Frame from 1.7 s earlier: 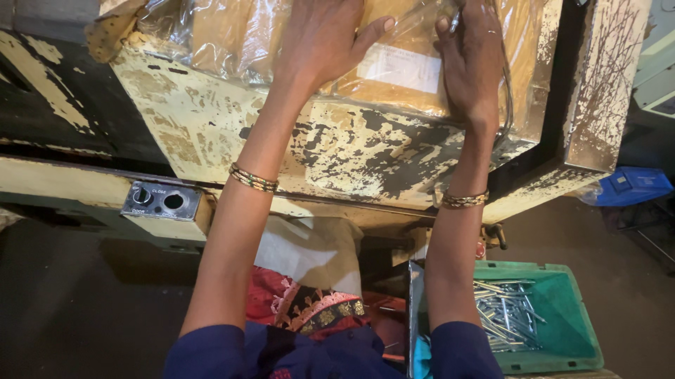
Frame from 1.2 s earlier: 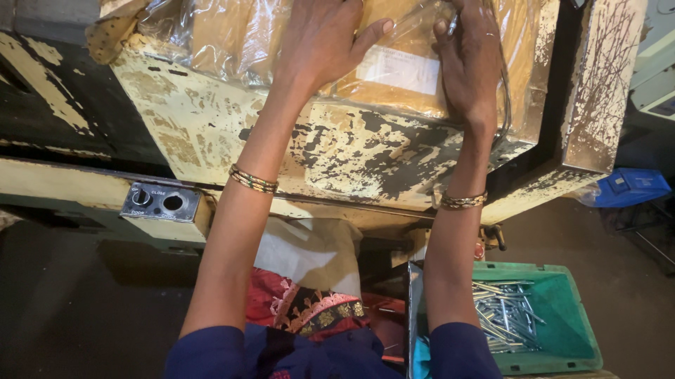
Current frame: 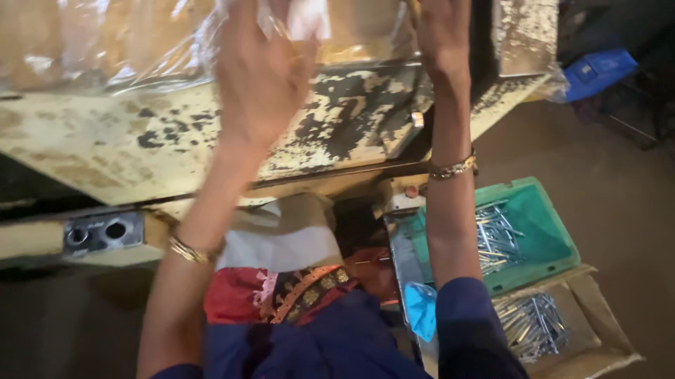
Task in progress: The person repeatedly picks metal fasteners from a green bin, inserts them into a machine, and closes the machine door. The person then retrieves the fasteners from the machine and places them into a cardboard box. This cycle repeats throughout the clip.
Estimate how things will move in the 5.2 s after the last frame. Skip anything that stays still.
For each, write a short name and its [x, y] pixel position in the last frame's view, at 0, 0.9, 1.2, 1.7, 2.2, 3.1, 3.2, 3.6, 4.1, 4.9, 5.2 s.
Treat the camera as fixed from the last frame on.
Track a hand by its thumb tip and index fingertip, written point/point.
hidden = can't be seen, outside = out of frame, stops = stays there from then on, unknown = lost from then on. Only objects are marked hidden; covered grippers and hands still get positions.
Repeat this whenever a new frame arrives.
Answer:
sliding machine door with peeling paint: [227, 84] [233, 79] [164, 65] [21, 94] outside outside outside outside outside [2, 94] [2, 94]
metal pin: hidden [454, 58] [416, 68] [292, 67] outside outside outside outside outside hidden hidden
left hand: [316, 37]/[296, 24] [427, 121]/[419, 140] [327, 123]/[329, 151] [118, 131]/[122, 143] [143, 137]/[150, 154] [141, 142]/[149, 163] [140, 142]/[149, 164] [137, 142]/[145, 164] [147, 139]/[152, 157] [95, 230]/[82, 239] [108, 235]/[100, 241]

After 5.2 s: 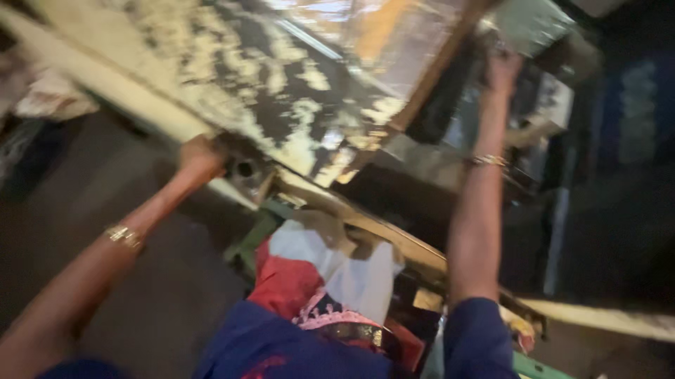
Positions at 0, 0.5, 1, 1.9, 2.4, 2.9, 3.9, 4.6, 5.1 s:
sliding machine door with peeling paint: [280, 58] [280, 58] [352, 78] [362, 165] [475, 199] [494, 184] [489, 207] [472, 200] [469, 164]
metal pin: hidden [493, 46] [485, 100] [509, 239] [521, 311] outside outside hidden hidden
left hand: [224, 157]/[216, 158] [222, 147]/[210, 143] [309, 171]/[299, 159] [335, 169]/[331, 169] [449, 237]/[442, 237] [521, 261]/[513, 258] [518, 256]/[499, 250] [516, 257]/[495, 250] [516, 256]/[492, 249]
right hand: [489, 34]/[495, 25] [478, 43]/[495, 25] [473, 101]/[480, 98] [494, 316]/[510, 316] [503, 317]/[511, 317] outside/[580, 363] outside outside outside

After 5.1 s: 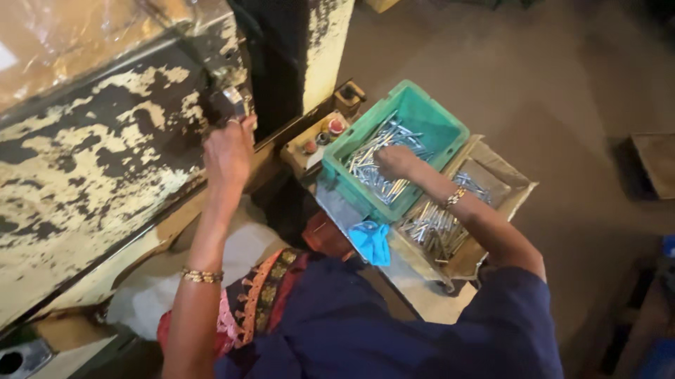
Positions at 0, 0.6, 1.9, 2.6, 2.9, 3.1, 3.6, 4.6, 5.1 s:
sliding machine door with peeling paint: [100, 126] [131, 101] outside stops
left hand: [250, 118]/[241, 134] [249, 122]/[241, 132] outside outside outside outside outside outside outside
right hand: [386, 170]/[386, 167] [371, 156]/[372, 147] outside outside outside outside outside outside outside

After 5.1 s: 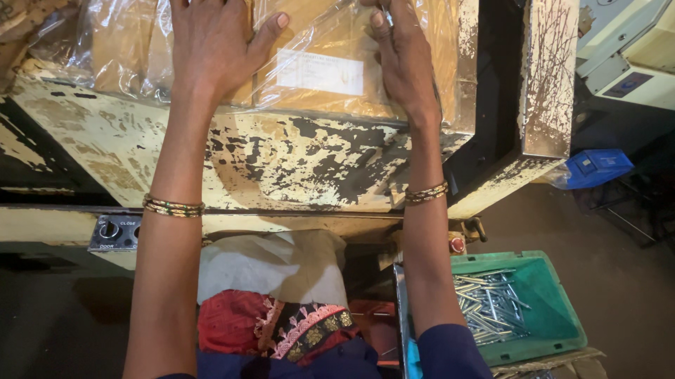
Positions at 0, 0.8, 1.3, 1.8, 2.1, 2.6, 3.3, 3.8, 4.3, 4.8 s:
sliding machine door with peeling paint: [253, 112] [253, 112] [253, 112] [253, 112] [253, 112] [253, 112] [264, 121] [255, 127] [137, 118] [71, 101]
metal pin: [387, 17] [390, 15] [387, 16] [386, 15] [388, 14] [435, 32] [506, 58] [464, 105] [381, 106] [309, 72]
left hand: [282, 19]/[245, 6] [282, 18]/[236, 54] [271, 21]/[232, 46] [282, 13]/[233, 38] [280, 15]/[232, 36] [268, 3]/[235, 36] [427, 177]/[407, 181] [436, 182]/[429, 201] [294, 174]/[300, 190] [209, 161]/[207, 173]
right hand: [377, 18]/outside [380, 13]/outside [375, 13]/outside [374, 13]/outside [375, 12]/outside [374, 13]/[373, 1] [534, 61]/[493, 50] [482, 99]/[452, 100] [390, 97]/[371, 101] [302, 63]/[296, 64]

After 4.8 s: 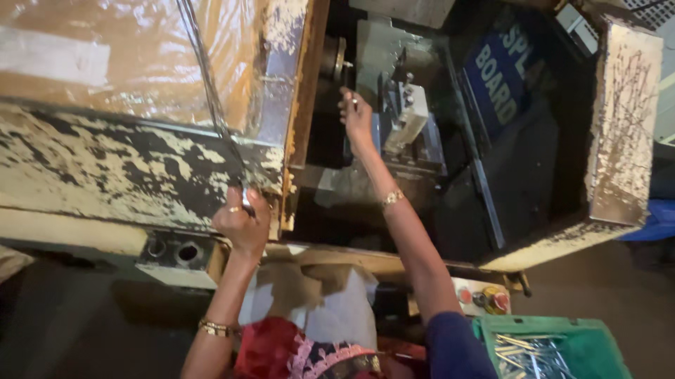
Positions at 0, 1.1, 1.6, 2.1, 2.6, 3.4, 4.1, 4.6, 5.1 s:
sliding machine door with peeling paint: [132, 121] [134, 119] [132, 119] [125, 120] [177, 131] [173, 145] [173, 145] [253, 172] [332, 179]
metal pin: [347, 64] [363, 76] [361, 66] [365, 80] hidden hidden [366, 81] [455, 226] [482, 244]
metal pin: [353, 102] [354, 67] [350, 65] [344, 62] hidden hidden [357, 69] hidden hidden
left hand: [250, 188]/[246, 199] [249, 194]/[247, 209] [249, 194]/[248, 207] [248, 194]/[244, 209] [275, 197]/[264, 204] [169, 266]/[163, 269] [194, 251]/[191, 245] [229, 222]/[215, 226] [321, 223]/[311, 233]
right hand: [347, 93]/[340, 93] [382, 69]/[365, 68] [370, 56]/[356, 62] [357, 61]/[356, 63] [352, 65]/[350, 69] [348, 64]/[349, 67] [353, 79]/[354, 66] [445, 239]/[457, 230] [468, 280]/[480, 275]

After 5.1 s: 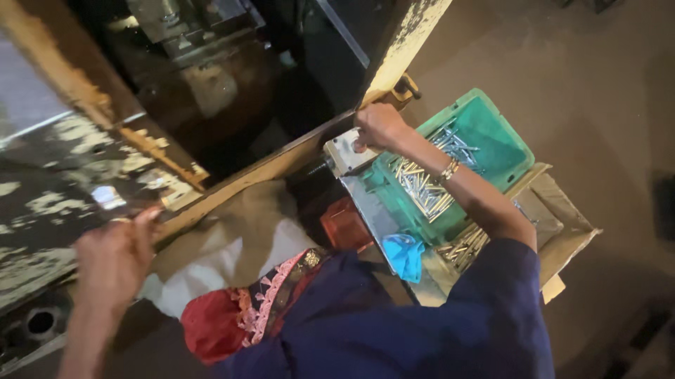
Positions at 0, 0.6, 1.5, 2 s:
sliding machine door with peeling paint: [74, 174] [142, 104] [244, 122] [215, 117]
metal pin: [339, 113] [382, 122] [549, 191] hidden
left hand: [148, 214]/[153, 226] [311, 119]/[308, 128] [333, 103]/[317, 116] [329, 103]/[313, 116]
right hand: [361, 148]/[370, 136] [378, 138]/[363, 128] [535, 199]/[542, 186] [439, 166]/[441, 164]

